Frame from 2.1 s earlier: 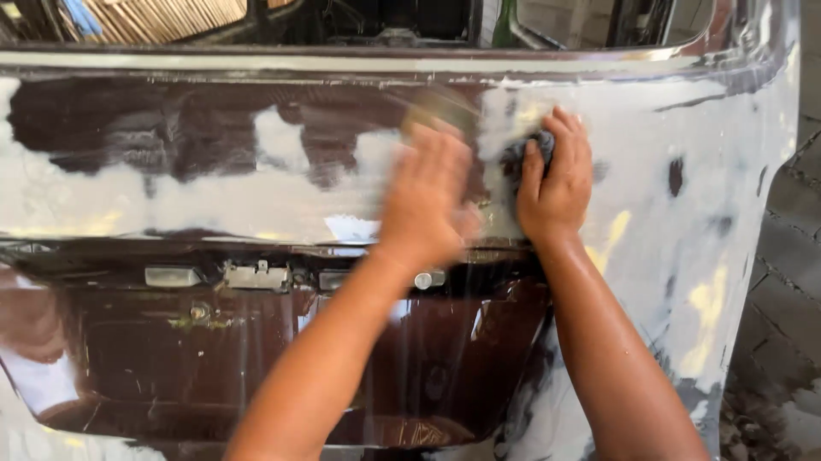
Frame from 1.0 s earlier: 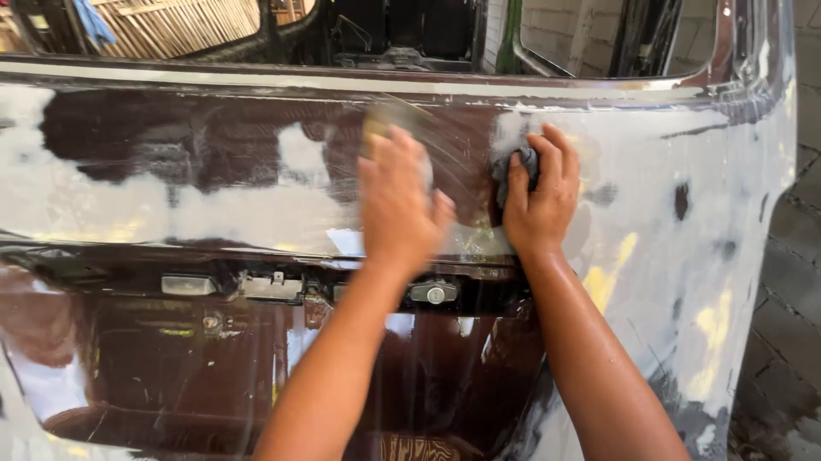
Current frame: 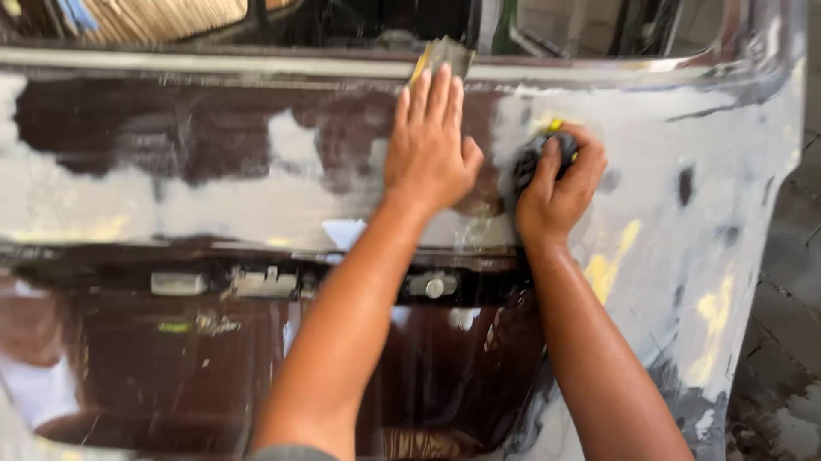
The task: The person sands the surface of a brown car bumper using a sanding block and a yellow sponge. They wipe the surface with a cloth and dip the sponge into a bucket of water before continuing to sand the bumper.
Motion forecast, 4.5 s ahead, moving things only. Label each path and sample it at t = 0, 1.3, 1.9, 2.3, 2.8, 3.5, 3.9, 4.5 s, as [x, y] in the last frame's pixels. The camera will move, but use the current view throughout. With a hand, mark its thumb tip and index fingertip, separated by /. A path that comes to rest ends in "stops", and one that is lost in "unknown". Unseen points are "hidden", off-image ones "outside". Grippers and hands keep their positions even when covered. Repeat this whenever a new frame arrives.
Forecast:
gray sandpaper sanding block: [443, 64] [484, 198] [356, 88] [313, 69] [247, 132] [239, 136] [231, 131] [297, 109]
yellow and dark gray cloth wad: [545, 151] [541, 147] [540, 149] [519, 153] [282, 89] [412, 119] [457, 151] [576, 147]
left hand: [470, 139]/[451, 74] [503, 289]/[487, 210] [423, 170]/[400, 113] [366, 147]/[340, 95] [291, 200]/[259, 150] [279, 214]/[249, 153] [286, 203]/[248, 148] [382, 177]/[316, 118]
right hand: [553, 144]/[563, 132] [541, 140]/[549, 129] [554, 140]/[552, 128] [518, 147]/[528, 135] [273, 96]/[292, 74] [381, 135]/[407, 106] [448, 178]/[455, 138] [556, 162]/[583, 132]

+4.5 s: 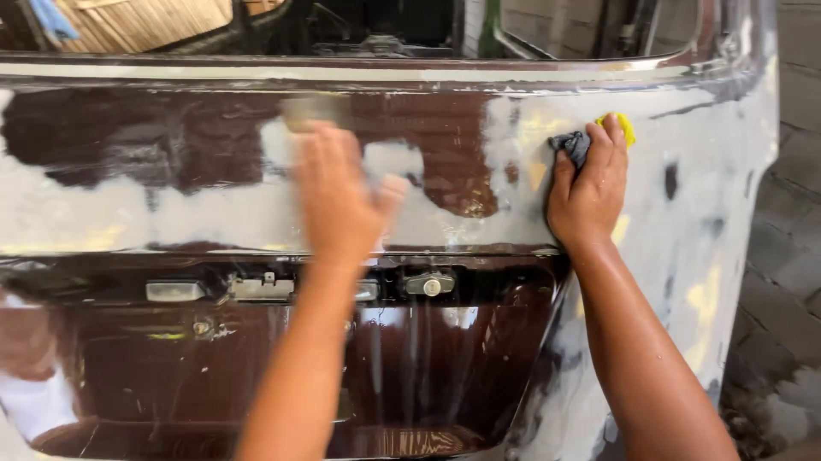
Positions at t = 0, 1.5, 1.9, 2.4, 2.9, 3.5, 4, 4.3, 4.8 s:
gray sandpaper sanding block: [314, 117] [267, 95] [206, 132] [182, 164] [365, 191] [263, 170] [375, 255] [483, 348] outside
yellow and dark gray cloth wad: [584, 141] [584, 136] [454, 129] [372, 157] [473, 191] [476, 216] [443, 311] [515, 373] outside
left hand: [399, 179]/[331, 124] [374, 152]/[320, 106] [296, 183]/[252, 138] [239, 218]/[204, 176] [375, 269]/[368, 209] [315, 226]/[280, 182] [376, 298]/[381, 270] [471, 369]/[486, 344] outside
right hand: [564, 156]/[590, 126] [564, 151]/[590, 121] [433, 148]/[456, 109] [370, 201]/[354, 159] [471, 198]/[485, 175] [463, 213]/[476, 207] [457, 293]/[441, 284] [525, 360]/[526, 335] outside

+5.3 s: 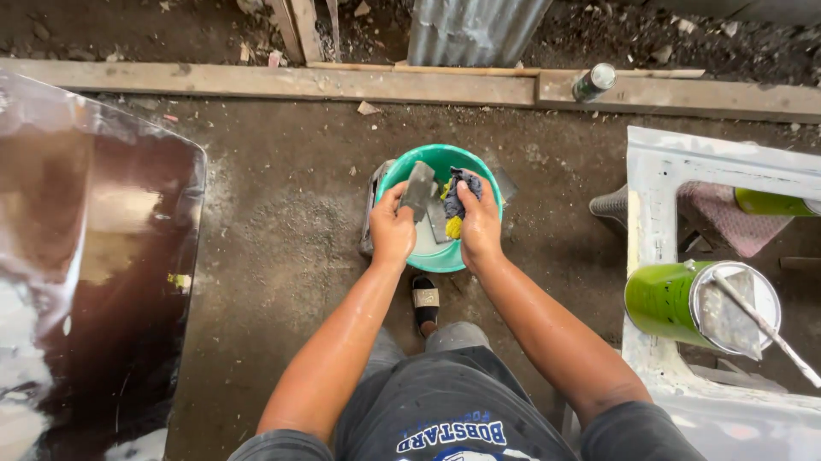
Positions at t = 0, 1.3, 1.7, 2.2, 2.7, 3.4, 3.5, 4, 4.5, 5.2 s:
gray sandpaper sanding block: [418, 191] [483, 231] [485, 213] [488, 212] [449, 211] [389, 209] [349, 222] [187, 242] outside outside
yellow and dark gray cloth wad: [458, 199] [437, 241] [473, 215] [461, 227] [419, 242] [381, 237] [338, 244] [174, 299] outside outside
left hand: [407, 209]/[413, 183] [443, 251]/[439, 250] [469, 236]/[469, 225] [452, 239]/[445, 229] [425, 250]/[409, 243] [374, 227]/[355, 227] [340, 236]/[331, 235] [129, 306]/[148, 304] outside outside
right hand: [463, 184]/[460, 173] [483, 237]/[485, 232] [482, 215]/[484, 213] [484, 212]/[487, 211] [439, 249]/[440, 247] [395, 212]/[394, 201] [355, 230]/[350, 224] [189, 241]/[191, 235] outside [2, 254]/outside

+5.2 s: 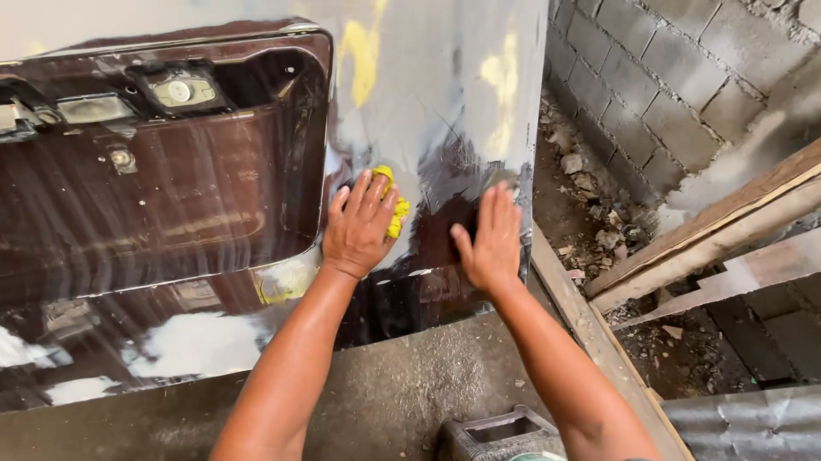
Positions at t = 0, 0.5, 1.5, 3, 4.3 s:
gray sandpaper sanding block: [500, 186] [491, 196] [418, 223] [512, 197] [428, 254]
left hand: [399, 216]/[395, 187] [403, 208]/[398, 175] [400, 206]/[382, 173] [398, 215]/[386, 183] [395, 218]/[382, 187]
right hand: [446, 230]/[480, 189] [431, 241]/[479, 200] [408, 277]/[413, 231] [456, 242]/[502, 202] [407, 305]/[444, 258]

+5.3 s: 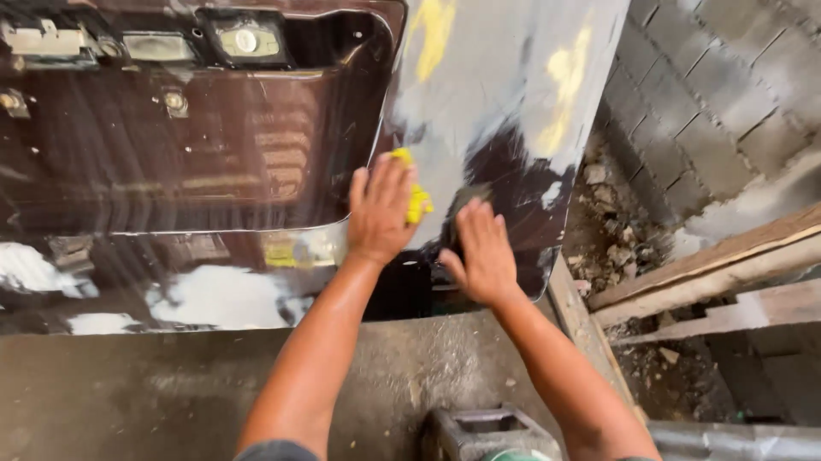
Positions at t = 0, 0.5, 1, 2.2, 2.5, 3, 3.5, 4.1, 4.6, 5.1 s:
gray sandpaper sanding block: [471, 201] [400, 192] [383, 81] [328, 68] [242, 98] [129, 76] [92, 80] [101, 80] [156, 80] [146, 78]
yellow and dark gray cloth wad: [410, 190] [351, 77] [286, 205] [62, 173] [92, 180] [42, 174] [35, 173] [41, 176] stops
left hand: [428, 212]/[420, 174] [363, 71]/[342, 55] [296, 206]/[284, 192] [68, 164]/[47, 157] [101, 182]/[81, 166] [48, 166]/[23, 154] [43, 163]/[15, 153] [51, 171]/[27, 155] stops
right hand: [442, 254]/[466, 208] [361, 250]/[392, 201] [351, 157]/[372, 100] [283, 125]/[320, 77] [207, 156]/[239, 106] [80, 143]/[122, 89] [59, 146]/[83, 91] [65, 141]/[102, 87] [130, 136]/[166, 88] [123, 135]/[152, 85]

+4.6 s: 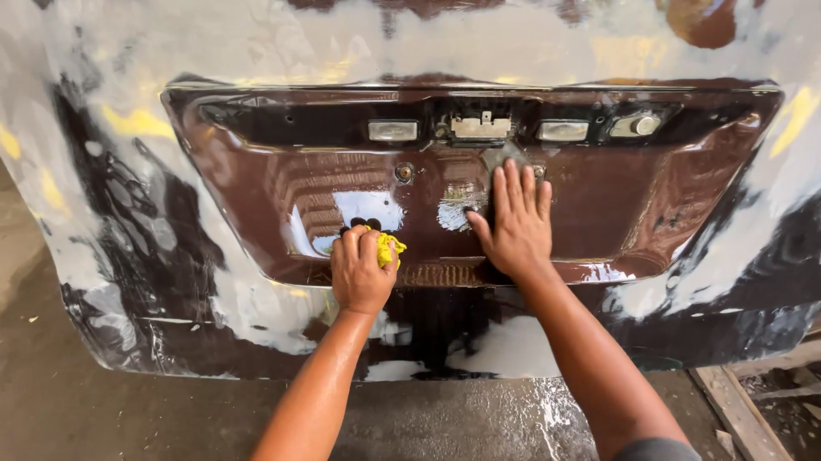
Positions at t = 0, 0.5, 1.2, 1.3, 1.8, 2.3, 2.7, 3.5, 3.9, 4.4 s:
gray sandpaper sanding block: [504, 161] [505, 161] [439, 199] [501, 186] [507, 158] [534, 228] [530, 254] [581, 209] [575, 212] [432, 205]
yellow and dark gray cloth wad: [386, 247] [389, 248] [401, 249] [399, 250] [417, 250] [418, 247] [409, 249] [407, 251] [408, 245] [393, 249]
left hand: [388, 245]/[375, 233] [392, 244]/[378, 232] [401, 252]/[392, 234] [400, 252]/[392, 235] [420, 258]/[409, 244] [420, 247]/[410, 239] [412, 239]/[400, 234] [409, 235]/[396, 233] [410, 237]/[399, 231] [395, 249]/[386, 236]
right hand: [469, 213]/[503, 167] [470, 213]/[503, 167] [422, 255]/[430, 204] [467, 236]/[491, 188] [474, 199]/[498, 158] [503, 271]/[525, 233] [516, 292]/[524, 261] [527, 246]/[567, 208] [533, 259]/[563, 211] [403, 264]/[414, 217]

